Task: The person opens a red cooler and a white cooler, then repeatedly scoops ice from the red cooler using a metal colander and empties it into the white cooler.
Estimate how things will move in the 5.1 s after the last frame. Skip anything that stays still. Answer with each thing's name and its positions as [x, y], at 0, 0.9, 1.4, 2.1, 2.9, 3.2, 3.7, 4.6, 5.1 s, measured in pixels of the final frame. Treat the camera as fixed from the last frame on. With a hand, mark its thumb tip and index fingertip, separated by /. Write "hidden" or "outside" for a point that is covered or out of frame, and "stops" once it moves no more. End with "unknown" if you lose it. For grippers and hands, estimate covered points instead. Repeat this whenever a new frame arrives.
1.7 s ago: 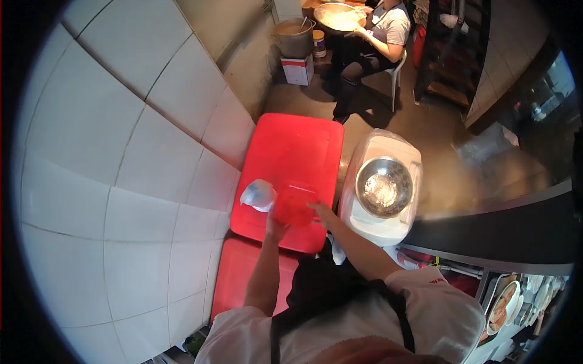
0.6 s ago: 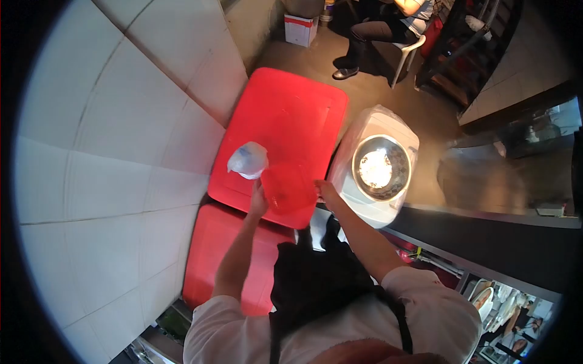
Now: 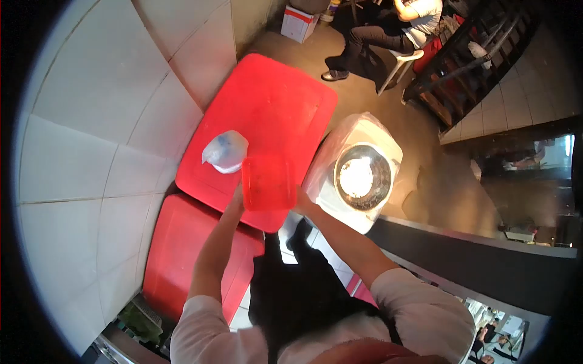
red and orange plastic containers: [270, 183] [310, 191] [437, 82] [426, 46] [431, 31] [414, 23] hidden hidden hidden
drink cup in a white plastic bag: [226, 151] [226, 151] [226, 151] [226, 151] [232, 150] [226, 152] [247, 109] [354, 49] hidden
left hand: [254, 184]/[258, 176] [306, 217]/[305, 194] [377, 125]/[350, 79] [232, 162]/[200, 142] [227, 154]/[224, 139] [221, 150]/[212, 143] [225, 107]/[219, 109] [357, 42]/[356, 42] [332, 135]/[331, 134]
right hand: [279, 202]/[280, 185] [326, 222]/[335, 184] [416, 99]/[432, 79] [408, 49]/[419, 48] [410, 30]/[422, 32] [409, 54]/[411, 58] [424, 193]/[420, 190] [395, 310]/[391, 307] [381, 281]/[379, 280]

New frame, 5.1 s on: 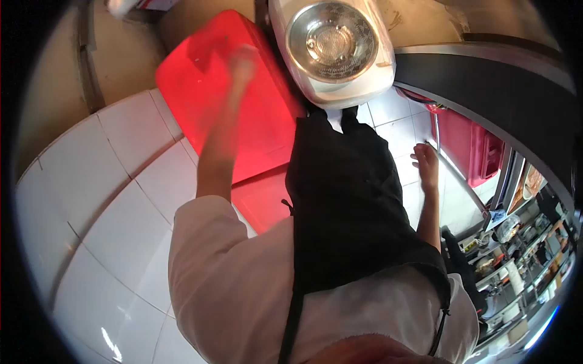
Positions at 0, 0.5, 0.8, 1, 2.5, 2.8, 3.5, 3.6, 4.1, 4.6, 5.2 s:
red cooler lid: [230, 98] [230, 98] [227, 104] [222, 112] hidden hidden [195, 213] [196, 211] [187, 199] [162, 163] [152, 171]
white basket of green vegetables: hidden hidden hidden hidden hidden hidden [268, 218] [243, 218] stops
left hand: [246, 55]/[245, 54] [287, 93]/[286, 90] [283, 98]/[280, 94] [272, 106]/[269, 101] unknown
right hand: [418, 150]/[418, 147] [435, 168]/[435, 165] [435, 175]/[434, 172] [428, 170]/[426, 169] unknown

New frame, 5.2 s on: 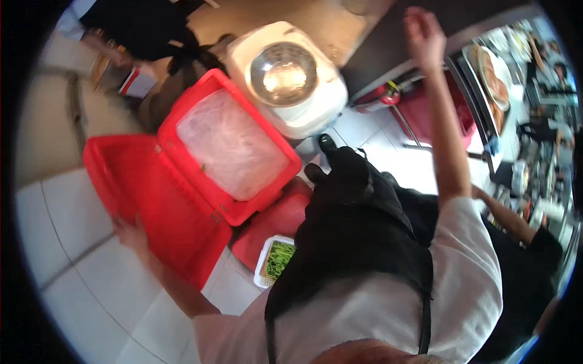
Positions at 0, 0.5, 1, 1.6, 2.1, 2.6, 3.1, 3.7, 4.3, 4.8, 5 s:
red cooler lid: [159, 205] [165, 210] [182, 237] stops
clear plastic bag of ice: [230, 146] [230, 146] [238, 150] [240, 154] [240, 163] [238, 158] [238, 149] [237, 152] [231, 142] [238, 152] [234, 148]
left hand: [134, 215]/[116, 213] [135, 209]/[117, 207] [236, 162]/[236, 164] [224, 190]/[222, 184] [215, 196]/[209, 199] [271, 156]/[262, 153] [232, 154]/[225, 155] [199, 179]/[201, 175] [204, 166]/[209, 169] [211, 193]/[216, 194] [199, 184]/[197, 189]
right hand: [410, 19]/[411, 13] [323, 82]/[322, 83] [253, 149]/[252, 147] [248, 134]/[248, 128] [236, 128]/[232, 129] [232, 112]/[225, 114] [277, 52]/[274, 50] [220, 117]/[210, 116] [208, 91]/[207, 95] [221, 64]/[221, 67] [218, 59]/[220, 60]

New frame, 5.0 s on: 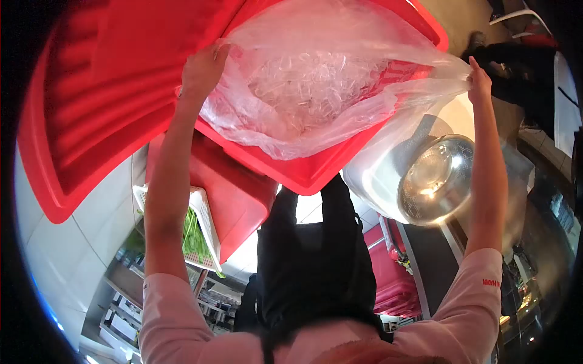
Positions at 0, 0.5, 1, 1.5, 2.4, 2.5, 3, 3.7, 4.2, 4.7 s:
clear plastic bag of ice: [314, 82] [314, 81] [316, 76] [314, 82] [321, 90] [318, 91] [306, 45] stops
metal colander: [437, 179] [437, 179] [437, 179] [437, 179] [437, 179] [437, 179] [437, 181] [399, 234] [402, 233] [449, 222]
left hand: [225, 51]/[216, 48] [291, 23]/[309, 9] outside [305, 9]/outside [346, 183]/[348, 164] [349, 195]/[350, 174] [325, 233]/[327, 226] [408, 153]/[393, 134] [368, 197]/[366, 196] [404, 191]/[408, 194]
right hand: [472, 60]/[468, 59] [412, 57]/[412, 40] [446, 16]/[453, 7] [422, 48]/[421, 27] [434, 84]/[432, 72] [443, 96]/[446, 83] [450, 205]/[450, 203] [402, 261]/[401, 253] [407, 266]/[406, 258] [442, 258]/[443, 246]

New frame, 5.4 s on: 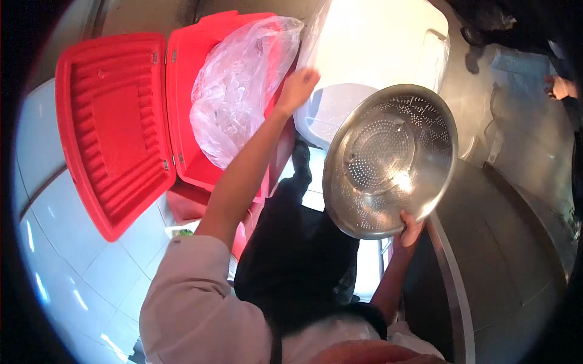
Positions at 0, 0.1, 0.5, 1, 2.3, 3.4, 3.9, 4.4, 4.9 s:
metal colander: [390, 161] [392, 160] [391, 147] [396, 146] [411, 150] [511, 168] [540, 190] [511, 240] [517, 268]
white cooler lid: [372, 64] [372, 64] [372, 64] [370, 69] [365, 70] [447, 83] [456, 112] [447, 124] [449, 129]
left hand: [318, 80]/[315, 76] [322, 50]/[317, 43] [313, 34]/[303, 36] [303, 21]/[308, 25] [303, 41]/[300, 53] [435, 135]/[431, 98] [427, 220]/[411, 164] [442, 225]/[432, 178] [446, 219]/[435, 169]
right hand: [405, 214]/[413, 195] [403, 213]/[412, 196] [391, 200]/[397, 189] [386, 202]/[390, 190] [389, 203]/[393, 191] [452, 251]/[458, 221] [481, 258]/[487, 230] [464, 275]/[482, 241] [481, 295]/[496, 270]

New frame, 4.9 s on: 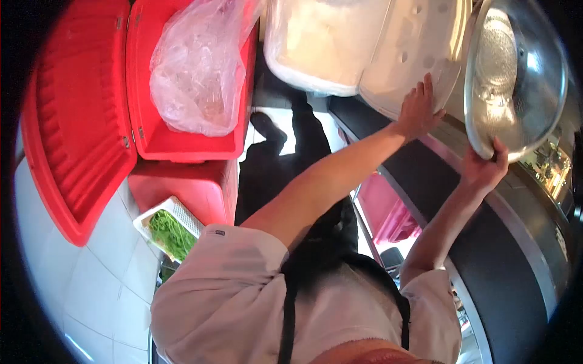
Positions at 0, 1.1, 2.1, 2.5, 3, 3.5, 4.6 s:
clear plastic bag of ice: [200, 71] [211, 93] [213, 79] [209, 84] stops
metal colander: [515, 80] [203, 32] [150, 75] [157, 67] [195, 66] hidden [196, 80]
left hand: [441, 111]/[424, 74] [186, 87]/[182, 83] [144, 140]/[141, 138] [134, 98]/[123, 94] [169, 65]/[170, 59] unknown
right hand: [498, 141]/[498, 126] [236, 27]/[239, 3] [152, 73]/[134, 61] [159, 61]/[142, 53] [195, 50]/[179, 49] unknown

